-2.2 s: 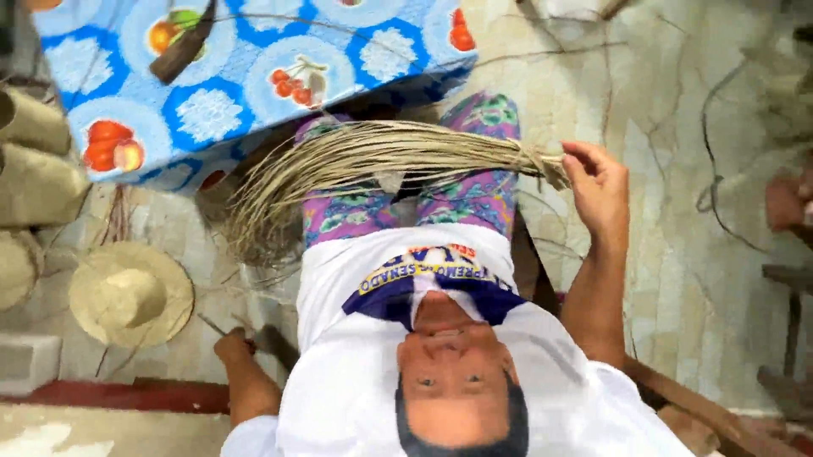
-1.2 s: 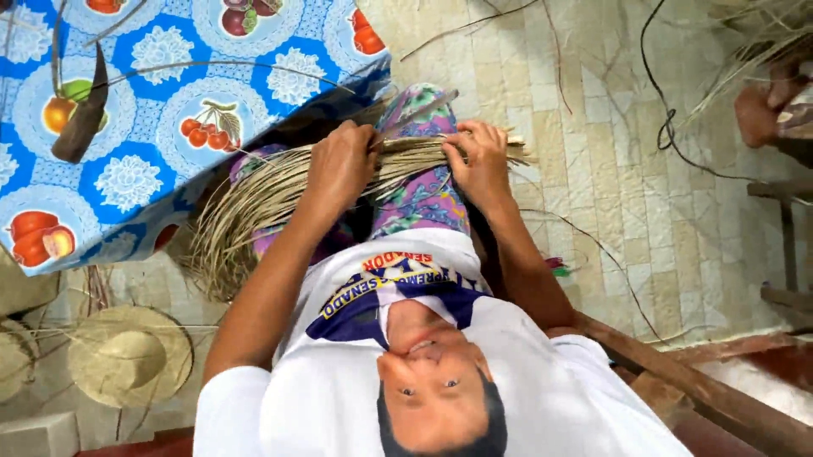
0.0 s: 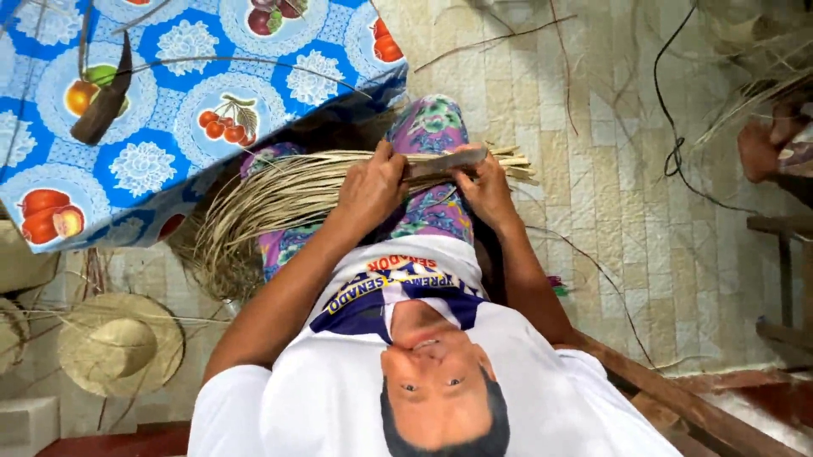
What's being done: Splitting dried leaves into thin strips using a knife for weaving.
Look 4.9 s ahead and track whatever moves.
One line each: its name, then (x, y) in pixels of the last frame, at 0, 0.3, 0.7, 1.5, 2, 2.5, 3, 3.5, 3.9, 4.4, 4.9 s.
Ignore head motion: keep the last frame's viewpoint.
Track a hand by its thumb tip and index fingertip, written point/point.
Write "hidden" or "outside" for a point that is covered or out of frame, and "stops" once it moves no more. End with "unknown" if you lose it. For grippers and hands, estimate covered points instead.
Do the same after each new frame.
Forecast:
knife with straight dark blade: (438, 164) (461, 164) (452, 156) (326, 142) (315, 143) (318, 154) (352, 178) (406, 199) (419, 197) (394, 181) (422, 206)
tied bundle of dried leaves: (349, 179) (343, 179) (337, 177) (335, 182) (323, 185) (311, 189) (290, 195) (299, 195) stops
long split dried leaf strip: hidden hidden hidden hidden hidden hidden (307, 204) (273, 225) (278, 226) (283, 227) (284, 235)
left hand: (403, 186)/(398, 172) (425, 171)/(422, 172) (417, 176)/(415, 166) (302, 187)/(300, 183) (293, 184)/(296, 185) (303, 194)/(304, 189) (328, 216)/(328, 172) (399, 223)/(402, 204) (411, 217)/(413, 211) (394, 205)/(385, 202) (394, 227)/(392, 219)
right hand: (447, 172)/(448, 157) (449, 172)/(449, 160) (444, 174)/(448, 165) (448, 176)/(448, 163) (451, 173)/(447, 163) (445, 183)/(441, 167) (441, 187)/(434, 179) (430, 213)/(431, 202) (420, 215)/(424, 208) (427, 224)/(433, 218) (417, 226)/(418, 228)

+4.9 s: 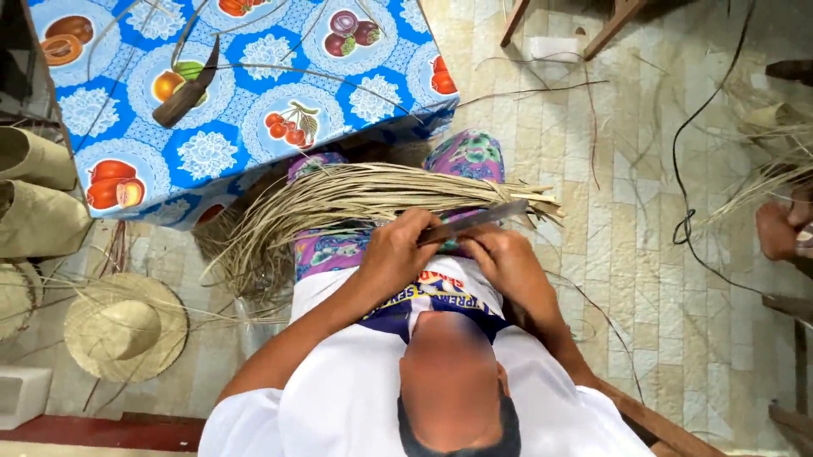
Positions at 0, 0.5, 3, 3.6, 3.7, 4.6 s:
knife with straight dark blade: (467, 223) (296, 193) hidden (444, 174) (436, 168) (425, 186)
long split dried leaf strip: (337, 231) (338, 227) (459, 65) (362, 103) (359, 107) (380, 121)
left hand: (438, 239)/(439, 231) (299, 228)/(297, 210) (46, 165)/(59, 159) (459, 210)/(457, 218) (465, 207)/(463, 205) (398, 201)/(424, 218)
right hand: (460, 241)/(460, 244) (516, 262)/(518, 278) (528, 168)/(514, 167) (467, 206)/(456, 220) (463, 213)/(455, 222) (476, 194)/(473, 203)

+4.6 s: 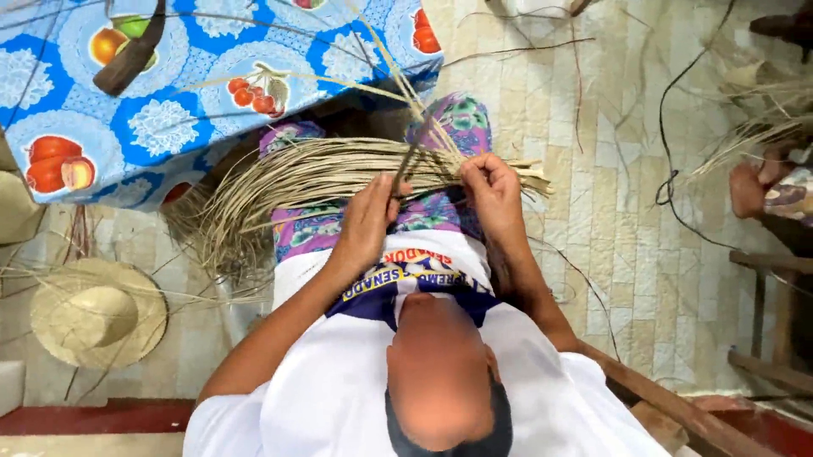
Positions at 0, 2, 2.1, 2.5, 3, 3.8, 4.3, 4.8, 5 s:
knife with straight dark blade: (409, 157) hidden hidden (381, 178) (463, 165) (448, 163) (287, 79) (214, 100) (402, 175)
long split dried leaf strip: (356, 85) (310, 61) (345, 29) (368, 32) (337, 58) (314, 89) (305, 117) (353, 52) (338, 104)
right hand: (463, 164)/(461, 174) (506, 173)/(508, 181) (512, 176)/(514, 184) (488, 173)/(489, 182) (452, 190)/(448, 196) (453, 202)/(452, 207) (505, 198)/(507, 205) (515, 179)/(518, 190) (478, 179)/(480, 176)

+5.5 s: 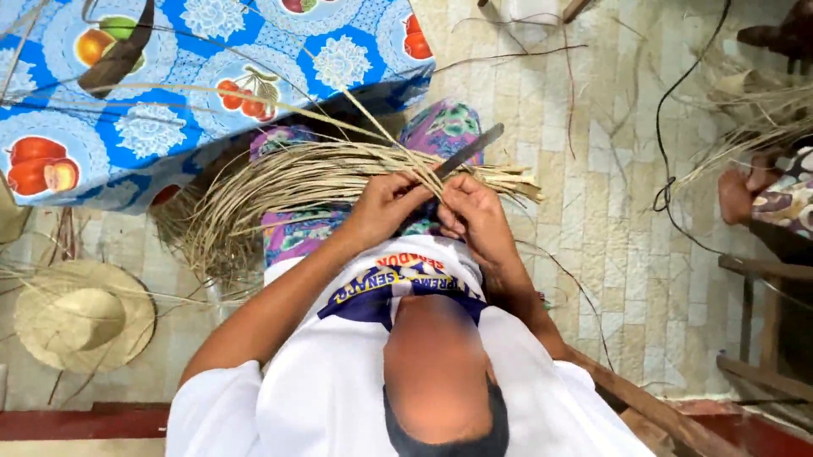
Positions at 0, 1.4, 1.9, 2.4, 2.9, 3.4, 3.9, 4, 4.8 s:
knife with straight dark blade: (457, 159) (363, 170) (445, 170) (415, 173) (275, 96) (230, 121) (190, 144) (183, 148) (407, 176)
long split dried leaf strip: (305, 112) (298, 105) (289, 109) (284, 106) (269, 119) (280, 112) (328, 85) (336, 88) (305, 83)
left hand: (440, 182)/(439, 195) (344, 198)/(348, 170) (425, 193)/(427, 203) (398, 188)/(398, 190) (259, 121)/(257, 140) unknown
right hand: (445, 191)/(444, 189) (452, 187)/(455, 192) (432, 195)/(430, 197) (426, 207)/(427, 207) (464, 199)/(464, 200) (515, 189)/(515, 190) (502, 181)/(501, 179) (487, 180)/(489, 173) (430, 183)/(432, 175)

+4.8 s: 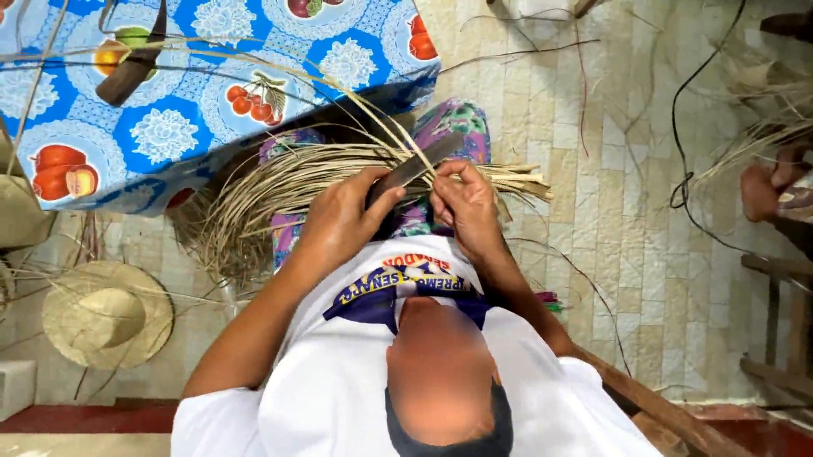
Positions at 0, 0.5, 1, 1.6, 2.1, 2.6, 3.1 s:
knife with straight dark blade: (413, 170) (431, 160) (394, 173) outside (227, 131) (382, 201) (427, 170)
long split dried leaf strip: (311, 79) (294, 77) (268, 105) (258, 106) (320, 104) (307, 84) (288, 77)
left hand: (399, 193)/(390, 174) (417, 186)/(403, 190) (382, 168)/(376, 185) outside/(65, 44) (81, 81)/(59, 130) (358, 219)/(350, 214) (421, 189)/(402, 201)
right hand: (437, 178)/(439, 170) (418, 192)/(419, 182) (425, 205)/(427, 215) (491, 201)/(497, 213) (504, 179)/(503, 183) (452, 178)/(455, 171) (419, 196)/(420, 190)

